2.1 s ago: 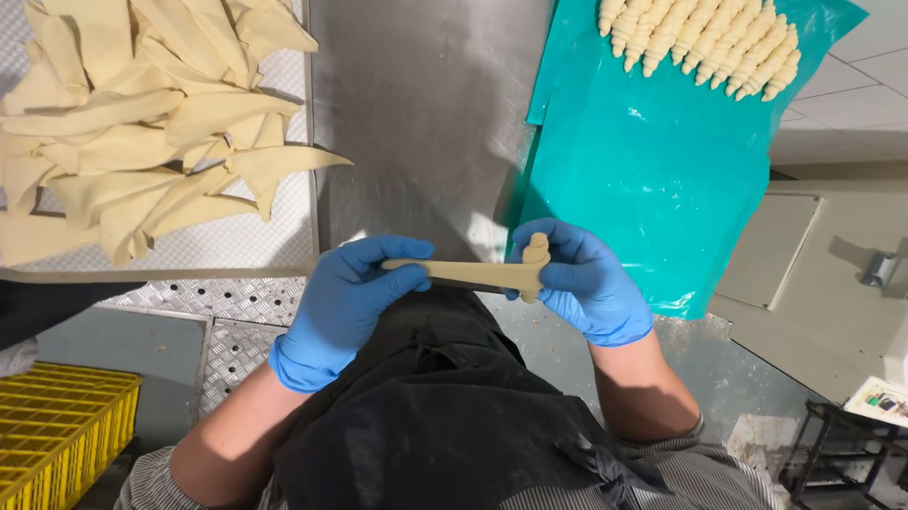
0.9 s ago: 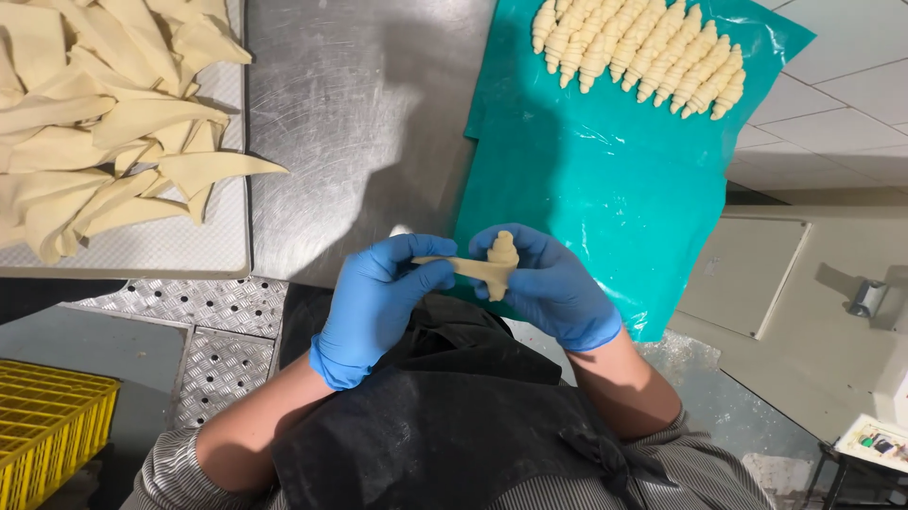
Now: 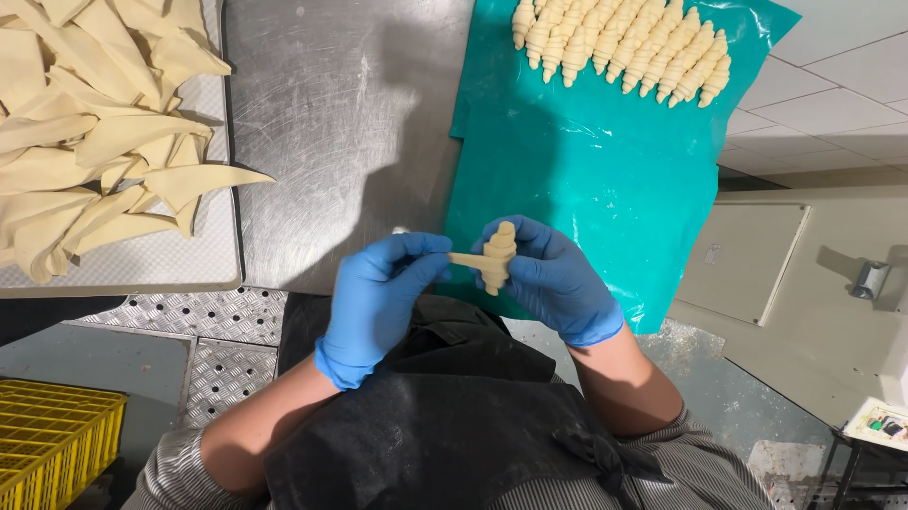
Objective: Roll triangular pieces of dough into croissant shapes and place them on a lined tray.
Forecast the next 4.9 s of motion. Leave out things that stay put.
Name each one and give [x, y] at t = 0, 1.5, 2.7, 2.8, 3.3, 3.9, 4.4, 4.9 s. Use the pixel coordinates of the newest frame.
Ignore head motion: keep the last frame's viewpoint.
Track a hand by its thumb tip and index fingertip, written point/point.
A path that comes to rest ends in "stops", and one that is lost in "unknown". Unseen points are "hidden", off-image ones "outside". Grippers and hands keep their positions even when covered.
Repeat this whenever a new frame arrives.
croissant dough piece: [497, 259] hidden [561, 68] stops
croissant dough piece: [191, 184] [191, 184] [230, 186] [231, 187] [331, 244] [377, 226] [375, 224] [373, 201]
left hand: [438, 262]/[446, 247] [380, 245]/[389, 228] [199, 194]/[196, 179] [207, 197]/[201, 180] [327, 251]/[324, 217] [377, 294]/[379, 256] [389, 314]/[396, 262] [390, 317]/[398, 259]
right hand: [511, 262]/[488, 226] [564, 71]/[602, 24] [455, 222]/[470, 189] [448, 230]/[462, 198] [353, 259]/[339, 236] [380, 230]/[378, 222] [371, 230]/[372, 219] [375, 142]/[375, 140]

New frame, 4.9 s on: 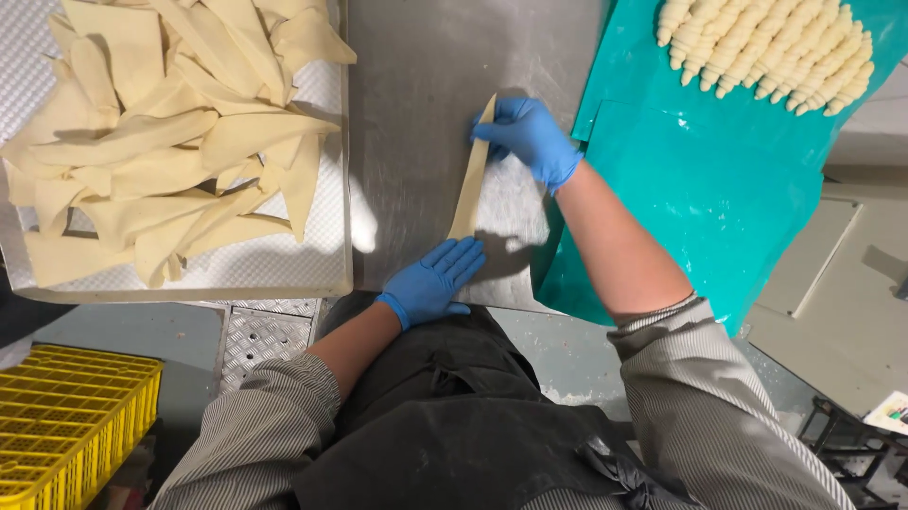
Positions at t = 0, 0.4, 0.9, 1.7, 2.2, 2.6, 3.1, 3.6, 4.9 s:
croissant dough piece: [470, 191] [474, 183] [462, 205] [463, 205] [465, 185] [473, 196] [471, 166] [452, 249] [507, 327]
left hand: [470, 309]/[482, 251] [472, 313]/[484, 252] [439, 260]/[446, 245] [446, 291]/[453, 250] [443, 256]/[454, 214] [428, 259]/[422, 216] [415, 264]/[402, 219] [430, 261]/[421, 221] [399, 317]/[413, 292]
right hand: [478, 128]/[475, 125] [485, 89]/[486, 79] [460, 266]/[461, 244] [451, 290]/[460, 254] [451, 261]/[462, 218] [437, 274]/[453, 226] [456, 229]/[455, 192] [478, 247]/[461, 216] [520, 332]/[495, 280]

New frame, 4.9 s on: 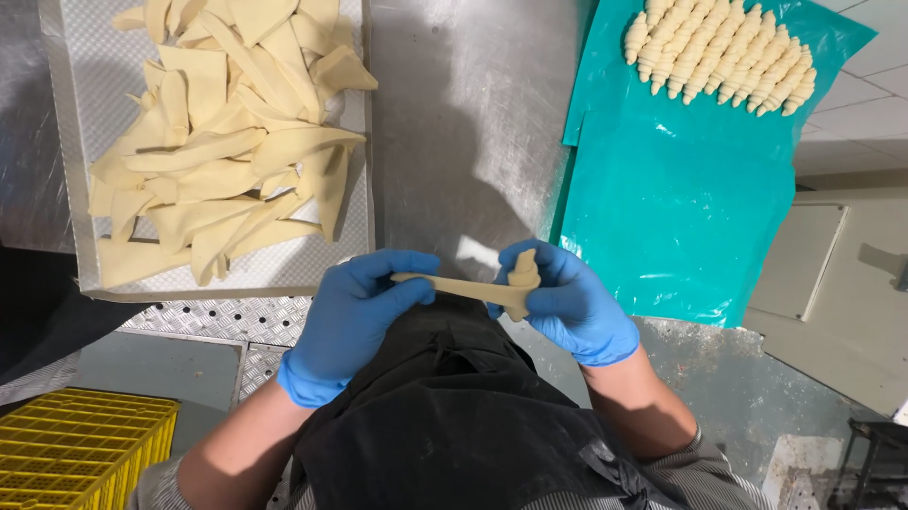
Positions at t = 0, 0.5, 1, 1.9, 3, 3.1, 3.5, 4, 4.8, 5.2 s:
croissant dough piece: [519, 286] [572, 283] [614, 286] [633, 270] hidden hidden [715, 97] stops
croissant dough piece: [294, 146] [294, 146] [294, 146] [294, 146] [294, 146] [294, 146] [294, 146] [285, 144] [325, 211] [314, 212]
left hand: [424, 290]/[435, 270] [489, 289]/[497, 266] [520, 288]/[526, 267] [567, 275]/[577, 255] [476, 243]/[477, 225] [432, 216]/[430, 197] [286, 172]/[277, 116] [250, 164]/[246, 138] [300, 237]/[286, 213] [297, 235]/[282, 212]
right hand: [532, 308]/[506, 262] [573, 292]/[541, 253] [605, 291]/[568, 251] [610, 266]/[581, 241] [709, 90]/[749, 68] [677, 85]/[732, 65] [641, 138]/[674, 112] [574, 183]/[588, 142] [523, 236]/[531, 199] [519, 243]/[523, 207]

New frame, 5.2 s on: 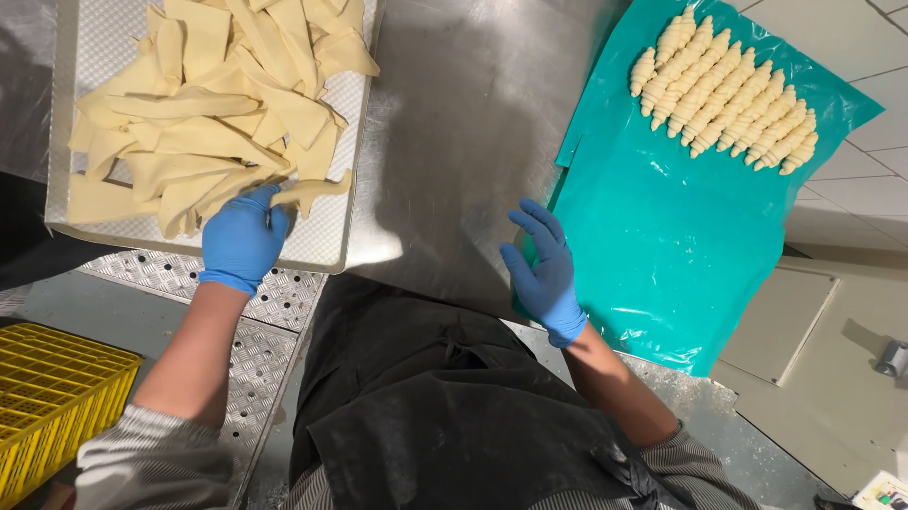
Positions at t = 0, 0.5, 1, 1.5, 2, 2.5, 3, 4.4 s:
croissant dough piece: [305, 191] [456, 222] [483, 241] [520, 158] [466, 214] [462, 214] [460, 214] [454, 171]
croissant dough piece: [305, 191] [454, 224] [468, 219] [305, 162] stops
left hand: [284, 212]/[273, 187] [453, 256]/[455, 226] [456, 254]/[463, 231] [260, 163]/[258, 151] [437, 248]/[441, 224] [458, 250]/[451, 244] [454, 285]/[463, 252] [411, 258]/[392, 224]
right hand: [505, 251]/[514, 216] [465, 267]/[469, 227] [493, 245]/[486, 233] [546, 155]/[539, 147] [474, 258]/[468, 244] [477, 255]/[474, 234] [469, 288]/[470, 254] [447, 222]/[444, 187]

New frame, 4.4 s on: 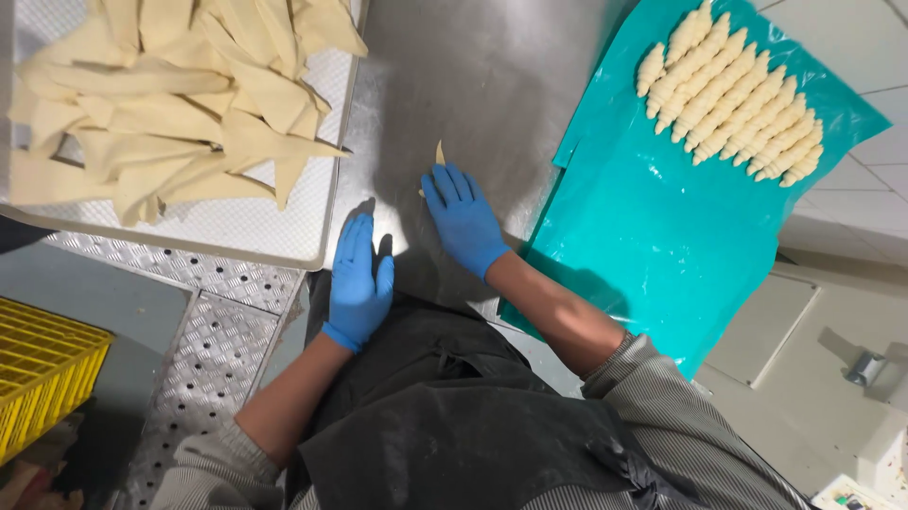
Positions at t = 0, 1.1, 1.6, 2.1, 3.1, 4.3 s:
croissant dough piece: [438, 159] [589, 321] [598, 347] [565, 338] [588, 337] [640, 316]
left hand: [387, 249]/[368, 213] [459, 273]/[472, 255] [464, 280]/[478, 258] [452, 284]/[464, 263] [459, 283]/[468, 264] [528, 296]/[547, 252]
right hand: [429, 212]/[427, 175] [572, 296]/[553, 250] [570, 312]/[540, 265] [563, 304]/[535, 260] [557, 309]/[536, 253] [568, 300]/[545, 271]

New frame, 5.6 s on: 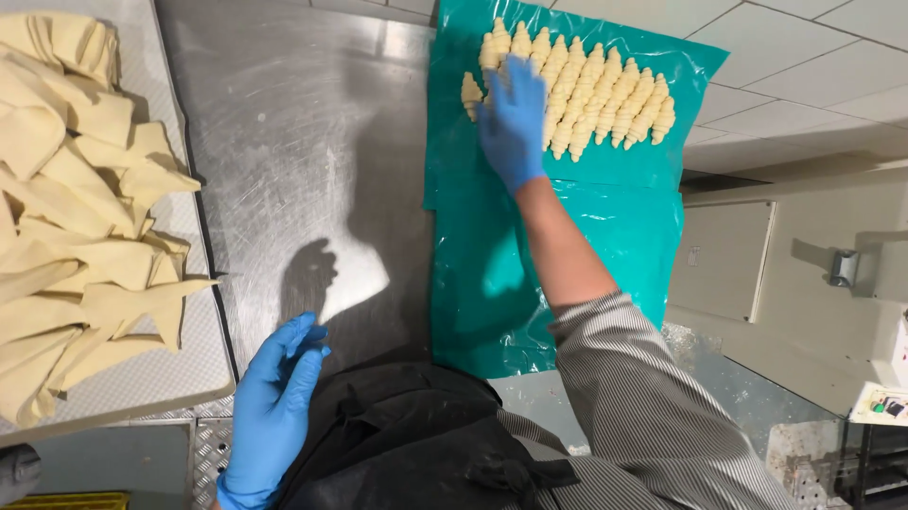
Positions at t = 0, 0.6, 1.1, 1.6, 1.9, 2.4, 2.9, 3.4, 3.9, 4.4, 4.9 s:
croissant dough piece: [145, 302] [145, 302] [145, 302] [145, 302] [133, 302] [285, 270] [315, 297] [322, 296] [324, 281] [325, 281] [320, 260]
left hand: [313, 359]/[309, 320] [276, 359]/[275, 323] [116, 306]/[68, 282] [91, 296]/[79, 276] [95, 316]/[85, 305] [266, 294]/[266, 269] [292, 340]/[293, 322] [301, 341]/[302, 334] [314, 347]/[307, 313] [312, 349]/[310, 312] [265, 349]/[236, 315]
right hand: [475, 106]/[488, 69] [438, 102]/[450, 55] [426, 117]/[447, 74] [410, 257]/[416, 227] [393, 285]/[399, 255] [282, 283]/[282, 274] [315, 348]/[316, 323] [336, 335]/[326, 328] [325, 353]/[323, 313] [323, 356]/[316, 316] [307, 318]/[294, 285]

